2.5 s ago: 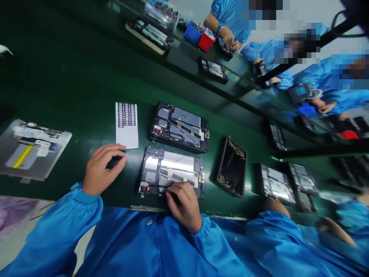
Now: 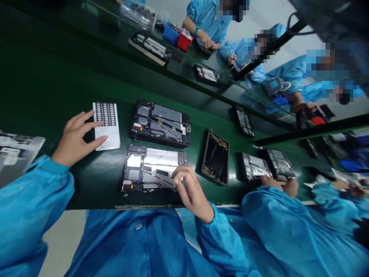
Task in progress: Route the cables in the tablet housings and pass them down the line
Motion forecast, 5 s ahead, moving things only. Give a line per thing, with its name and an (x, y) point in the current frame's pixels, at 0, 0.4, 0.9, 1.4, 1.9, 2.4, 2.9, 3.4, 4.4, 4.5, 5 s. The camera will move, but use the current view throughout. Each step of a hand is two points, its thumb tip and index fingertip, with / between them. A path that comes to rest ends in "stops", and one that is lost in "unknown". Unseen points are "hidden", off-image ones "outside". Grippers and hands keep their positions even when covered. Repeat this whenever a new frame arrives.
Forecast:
left hand: (107, 138)/(104, 125) (175, 194)/(176, 193) (176, 193)/(175, 193) (176, 191)/(175, 193) (177, 190)/(176, 192) (177, 190)/(175, 192) (177, 191)/(175, 192) (177, 190)/(175, 193) (175, 195)/(176, 191) (174, 195)/(174, 192) (173, 193)/(173, 192)
right hand: (178, 181)/(175, 181) (183, 196)/(179, 195) (180, 194)/(176, 193) (185, 195)/(182, 193) (183, 195)/(181, 193) (182, 196)/(179, 192) (182, 197)/(179, 191) (183, 198)/(178, 192) (186, 192)/(184, 192) (186, 192)/(184, 192) (179, 202)/(179, 191)

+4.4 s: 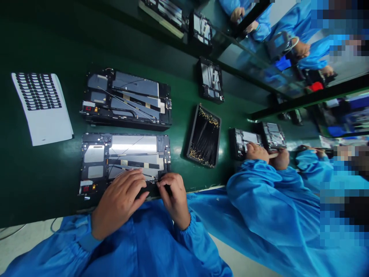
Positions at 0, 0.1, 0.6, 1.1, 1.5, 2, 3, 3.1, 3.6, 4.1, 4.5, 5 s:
black tablet housing with silver battery: (125, 162) (125, 162) (125, 162) (125, 162) (125, 162) (125, 162) (125, 163) (125, 163) (123, 177) (120, 96) (124, 104) (123, 100)
left hand: (147, 191)/(148, 186) (147, 190)/(147, 187) (145, 189)/(145, 186) (147, 186)/(149, 186) (149, 185)/(147, 182) (151, 183)/(148, 182) (95, 178)/(86, 165) (95, 179)/(84, 163) (88, 205)/(63, 179) (86, 111)/(64, 74) (86, 122)/(67, 90) (84, 120)/(71, 92)
right hand: (162, 184)/(159, 185) (162, 183)/(160, 184) (156, 194)/(153, 185) (155, 194)/(151, 187) (162, 188)/(161, 181) (159, 191)/(156, 184) (157, 186)/(156, 182) (156, 192)/(154, 185) (159, 194)/(158, 182) (150, 125)/(155, 107) (153, 129)/(167, 112) (151, 128)/(164, 111)

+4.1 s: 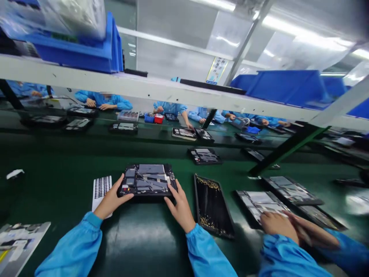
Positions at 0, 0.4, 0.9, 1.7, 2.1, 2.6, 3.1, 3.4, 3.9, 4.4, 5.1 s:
black tablet housing with silver battery: (205, 156) (205, 156) (205, 156) (205, 156) (205, 156) (205, 156) (205, 156) (205, 156) (184, 155) (173, 154) (154, 171)
left hand: (132, 191)/(124, 174) (129, 199)/(123, 181) (128, 198)/(124, 181) (126, 197)/(122, 182) (127, 194)/(121, 180) (127, 197)/(123, 183) (126, 198)/(123, 184) (125, 197)/(119, 182) (116, 166)/(121, 164) (151, 140)/(150, 139) (120, 174)/(118, 161)
right hand: (167, 197)/(169, 184) (170, 200)/(177, 186) (168, 199)/(175, 185) (168, 199)/(173, 185) (169, 198)/(174, 182) (171, 200)/(174, 185) (173, 202)/(174, 187) (183, 189)/(180, 179) unknown

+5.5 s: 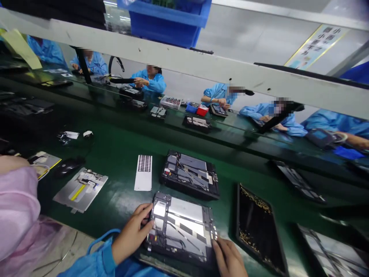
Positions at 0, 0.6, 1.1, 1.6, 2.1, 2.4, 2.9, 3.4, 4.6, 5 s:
left hand: (151, 221)/(157, 208) (142, 177)/(140, 157) (146, 177)/(144, 157) (160, 222)/(160, 218) (170, 246)/(171, 244) (172, 239)/(172, 244) (171, 245)/(171, 245) (172, 243)/(173, 247) (173, 244)/(174, 245) (157, 227)/(159, 226)
right hand: (214, 246)/(211, 240) (143, 171)/(140, 172) (143, 167)/(142, 168) (190, 256)/(186, 255) (178, 251)/(175, 248) (180, 251)/(176, 249) (179, 250)/(175, 247) (182, 253)/(177, 248) (183, 253)/(180, 247) (178, 262)/(174, 245)

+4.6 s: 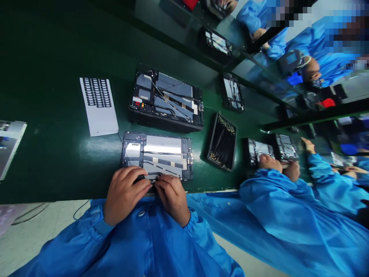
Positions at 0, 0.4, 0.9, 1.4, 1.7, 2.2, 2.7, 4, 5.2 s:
left hand: (148, 184)/(149, 184) (126, 178)/(128, 176) (96, 120)/(88, 94) (95, 127)/(85, 99) (96, 123)/(88, 98) (172, 187)/(175, 184) (178, 182)/(177, 179) stops
right hand: (158, 187)/(155, 184) (155, 193)/(150, 184) (125, 158)/(119, 155) (96, 116)/(94, 119) (111, 123)/(109, 126) (187, 187)/(185, 185) (181, 183)/(179, 181) (186, 182)/(184, 180) (183, 190)/(184, 179)

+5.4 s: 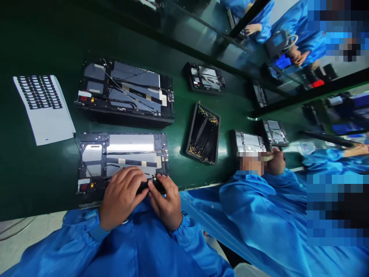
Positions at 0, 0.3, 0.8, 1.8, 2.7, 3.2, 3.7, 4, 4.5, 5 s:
black tablet housing with silver battery: (123, 162) (123, 162) (122, 164) (114, 91) stops
black tablet housing with silver battery: (205, 78) (205, 78) (205, 78) (185, 65) (169, 45) (144, 11) (110, 182) (99, 184) stops
left hand: (146, 186)/(146, 181) (146, 187)/(146, 182) (93, 198)/(86, 175) unknown
right hand: (153, 194)/(148, 185) (157, 186)/(157, 179) (154, 186)/(156, 171) (209, 69)/(211, 70) unknown

